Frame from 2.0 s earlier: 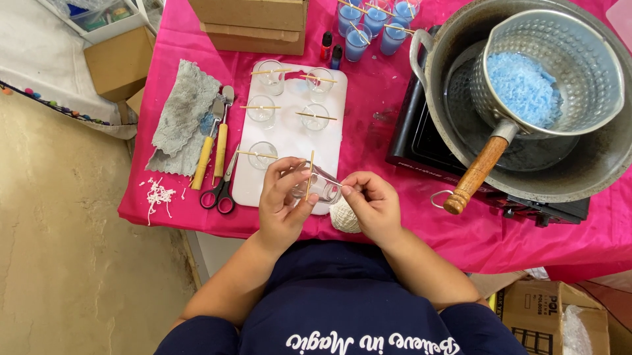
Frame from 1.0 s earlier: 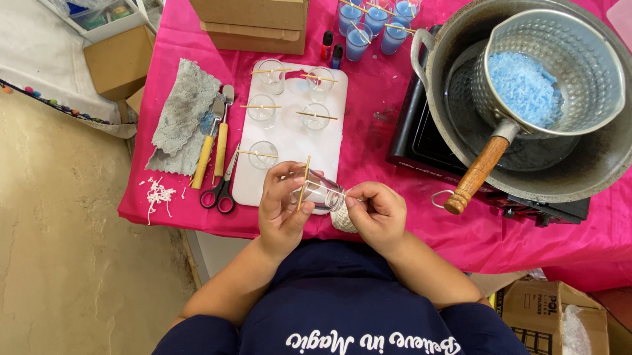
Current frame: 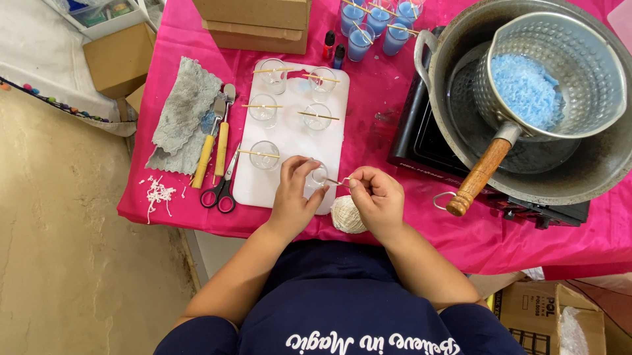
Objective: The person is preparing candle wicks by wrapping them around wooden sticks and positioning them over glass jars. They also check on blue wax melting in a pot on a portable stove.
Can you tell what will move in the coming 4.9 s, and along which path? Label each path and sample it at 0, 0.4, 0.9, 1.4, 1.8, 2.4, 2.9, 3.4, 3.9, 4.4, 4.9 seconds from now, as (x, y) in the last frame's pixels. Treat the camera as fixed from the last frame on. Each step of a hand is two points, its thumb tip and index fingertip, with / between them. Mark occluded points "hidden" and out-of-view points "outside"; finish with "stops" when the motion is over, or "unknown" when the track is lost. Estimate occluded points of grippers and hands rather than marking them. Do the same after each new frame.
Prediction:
wooden stick with white wick: (324, 179) (321, 182) (318, 184) (314, 187) (302, 182) hidden hidden hidden (260, 187) (289, 179) (302, 193)
black-handled scissors: (223, 186) (223, 186) (223, 186) (223, 186) (223, 186) (223, 186) (223, 186) (219, 201) (268, 214) (324, 186) (319, 186)
left hand: (325, 185)/(317, 163) (332, 185)/(321, 162) (326, 192)/(329, 184) (314, 188)/(312, 198) (300, 181)/(302, 185) (253, 178)/(243, 183) (229, 184)/(219, 191) (231, 181)/(217, 186) (241, 188)/(239, 193) (277, 175)/(282, 176) (303, 186)/(307, 190)
right hand: (351, 181)/(351, 179) (349, 181)/(347, 179) (334, 190)/(334, 188) (321, 187)/(320, 185) (308, 178)/(305, 174) (243, 228)/(239, 221) (220, 208)/(215, 205) (228, 217)/(222, 217) (298, 218)/(292, 215) (345, 220)/(360, 219) (342, 217)/(333, 220)

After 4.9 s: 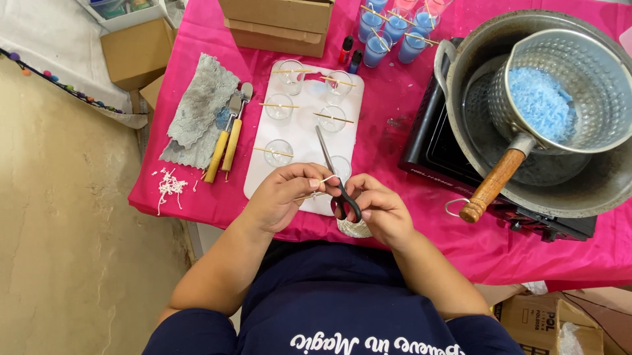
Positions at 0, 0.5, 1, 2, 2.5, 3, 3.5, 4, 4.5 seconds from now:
wooden stick with white wick: (318, 192) (321, 201) (311, 166) (300, 184) (298, 189) (304, 187) (304, 190) (318, 196) (342, 179)
black-handled scissors: (338, 185) (358, 189) (342, 207) (338, 200) (344, 201) (322, 205) (307, 208) (300, 190) (300, 190)
left hand: (319, 185)/(323, 189) (327, 189)/(331, 191) (307, 164)/(310, 171) (312, 176)/(312, 183) (292, 168)/(300, 169) (294, 185)/(292, 152) (299, 185)/(294, 153) (314, 186)/(315, 163) (323, 184)/(326, 171)
right hand: (356, 217)/(347, 220) (342, 219)/(359, 184) (337, 245)/(340, 206) (333, 233)/(338, 199) (346, 223)/(351, 199) (309, 208)/(308, 209) (307, 206)/(315, 204) (339, 189)/(338, 185) (363, 174)/(364, 177)

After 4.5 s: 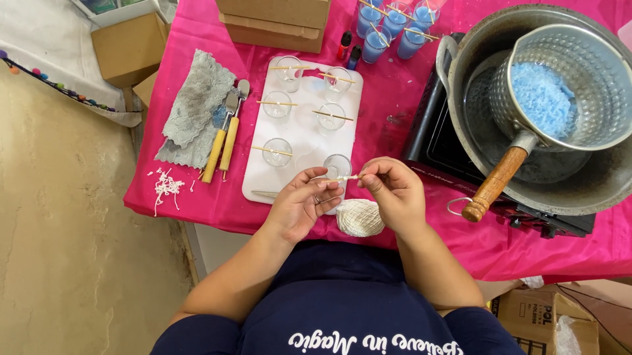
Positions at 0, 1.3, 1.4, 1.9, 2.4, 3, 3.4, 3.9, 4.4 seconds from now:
small clear glass jar: (337, 167) (337, 167) (337, 167) (337, 167) (337, 167) (335, 167) (321, 162) stops
wooden stick with white wick: (342, 178) (334, 167) (333, 167) (335, 166) (335, 166) (334, 166) (319, 161) stops
left hand: (322, 184)/(325, 170) (319, 187)/(314, 165) (319, 188)/(314, 164) (317, 204)/(314, 188) (325, 217)/(325, 200) (326, 204)/(321, 193) (320, 199)/(314, 184) (288, 176)/(262, 169) (288, 170)/(252, 152)
right hand: (363, 173)/(364, 177) (353, 167)/(354, 165) (353, 168)/(354, 164) (357, 165)/(366, 149) (367, 249)/(351, 207) (342, 215)/(340, 186) (329, 213)/(330, 179) (328, 213)/(327, 182) (322, 213)/(323, 182)

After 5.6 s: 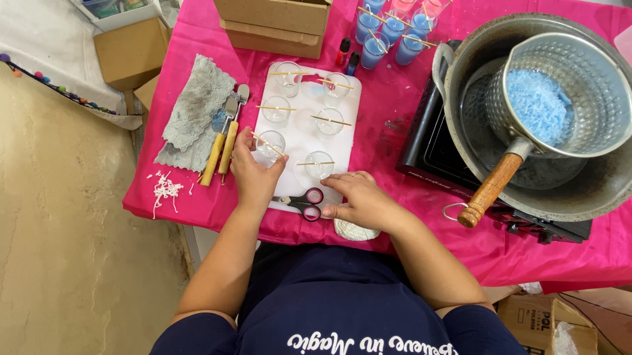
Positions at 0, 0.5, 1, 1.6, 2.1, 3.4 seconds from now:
black-handled scissors: (296, 202) (296, 202) (294, 201) (301, 190) stops
ball of white string: (355, 224) (355, 219) (368, 192) (363, 189) (364, 188) (363, 179)
left hand: (284, 161)/(246, 129) (304, 197)/(302, 192) (325, 216)/(327, 201) (330, 213)/(335, 202) stops
right hand: (321, 214)/(322, 184) (353, 246)/(342, 204) (359, 210)/(375, 172) (356, 207)/(362, 192) (358, 207)/(366, 188) (357, 196)/(371, 175)

